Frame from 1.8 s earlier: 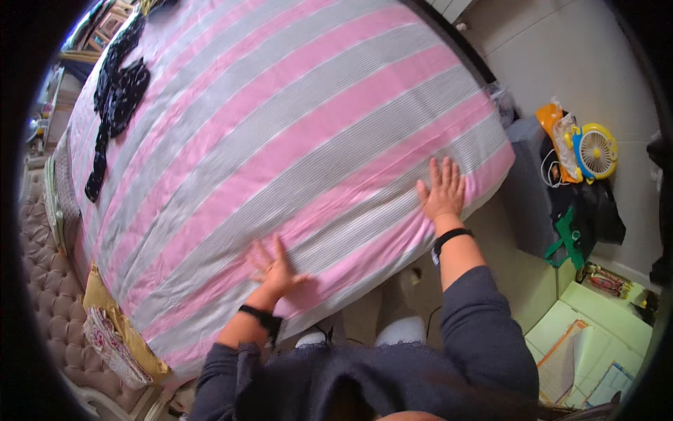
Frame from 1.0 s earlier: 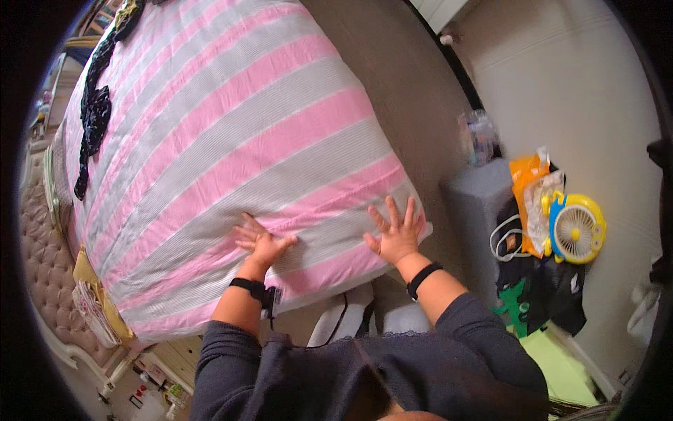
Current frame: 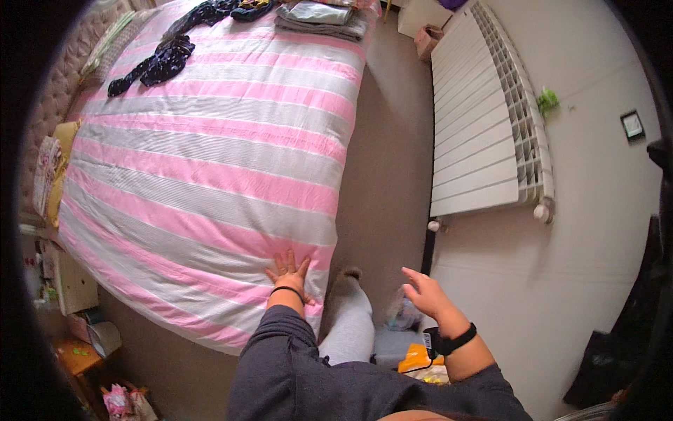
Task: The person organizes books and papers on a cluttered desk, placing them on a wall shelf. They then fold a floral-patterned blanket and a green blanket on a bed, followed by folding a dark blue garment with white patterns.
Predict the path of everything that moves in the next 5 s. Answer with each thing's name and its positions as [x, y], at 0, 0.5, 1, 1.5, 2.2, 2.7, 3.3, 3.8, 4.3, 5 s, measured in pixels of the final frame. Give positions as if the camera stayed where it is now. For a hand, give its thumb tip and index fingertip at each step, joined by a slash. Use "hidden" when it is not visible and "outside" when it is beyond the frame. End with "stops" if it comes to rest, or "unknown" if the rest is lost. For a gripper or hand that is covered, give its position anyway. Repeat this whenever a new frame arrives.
left hand: [313, 305]/[306, 259] [303, 237]/[313, 210] [351, 99]/[320, 83] [351, 104]/[317, 99] [385, 4]/[383, 4] outside outside/[351, 4] outside [258, 6]/[276, 13] outside
right hand: [405, 288]/[405, 271] [423, 186]/[419, 181] [372, 81]/[366, 70] [372, 71]/[363, 67] [386, 13]/[384, 10] [383, 7]/[387, 11] outside outside outside outside

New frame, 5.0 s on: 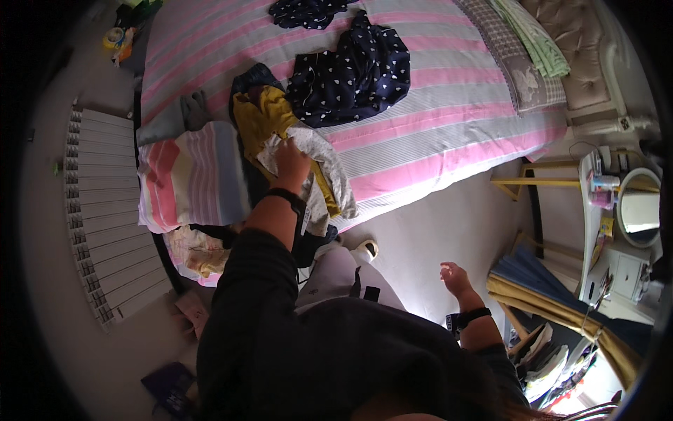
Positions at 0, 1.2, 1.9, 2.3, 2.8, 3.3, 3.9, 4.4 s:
navy pajama top with white hearts: [354, 77] [422, 127] [477, 82] [450, 76] [421, 100] [451, 93] [515, 126] [482, 127]
left hand: [304, 153]/[291, 137] [416, 197]/[419, 194] [544, 36]/[538, 26] [610, 84]/[600, 77] [549, 51]/[526, 28] [542, 50]/[532, 32] [500, 179]/[492, 173] [444, 82]/[453, 73]
right hand: [442, 269]/[440, 264] [467, 131]/[446, 129] [578, 134]/[567, 127] [543, 120]/[544, 82] [545, 85]/[551, 57] [591, 79]/[580, 80] [622, 99]/[617, 96] [589, 128]/[578, 126]

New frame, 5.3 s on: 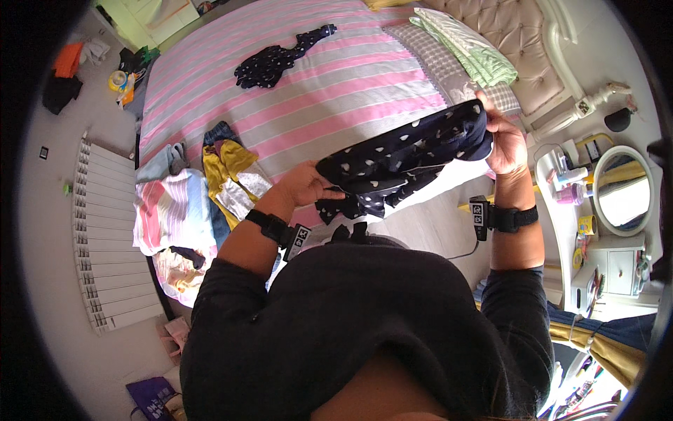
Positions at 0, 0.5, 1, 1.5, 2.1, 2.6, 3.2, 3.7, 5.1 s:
navy pajama top with white hearts: [400, 160] [404, 173] [419, 159] [412, 161] [383, 178] [396, 129] [416, 89] [413, 96] [414, 130]
left hand: [327, 176]/[340, 164] [335, 172]/[343, 168] [403, 185]/[389, 157] [373, 147]/[371, 136] [404, 89]/[422, 80] [338, 55]/[339, 49] outside [337, 33]/[360, 4] [437, 59]/outside
right hand: [488, 125]/[474, 95] [474, 122]/[461, 116] [444, 117]/[428, 103] [461, 139]/[448, 110] [387, 144]/[408, 110] [467, 83]/[469, 76] [516, 47]/[515, 45] [507, 61]/[507, 46] [435, 58]/[437, 30]

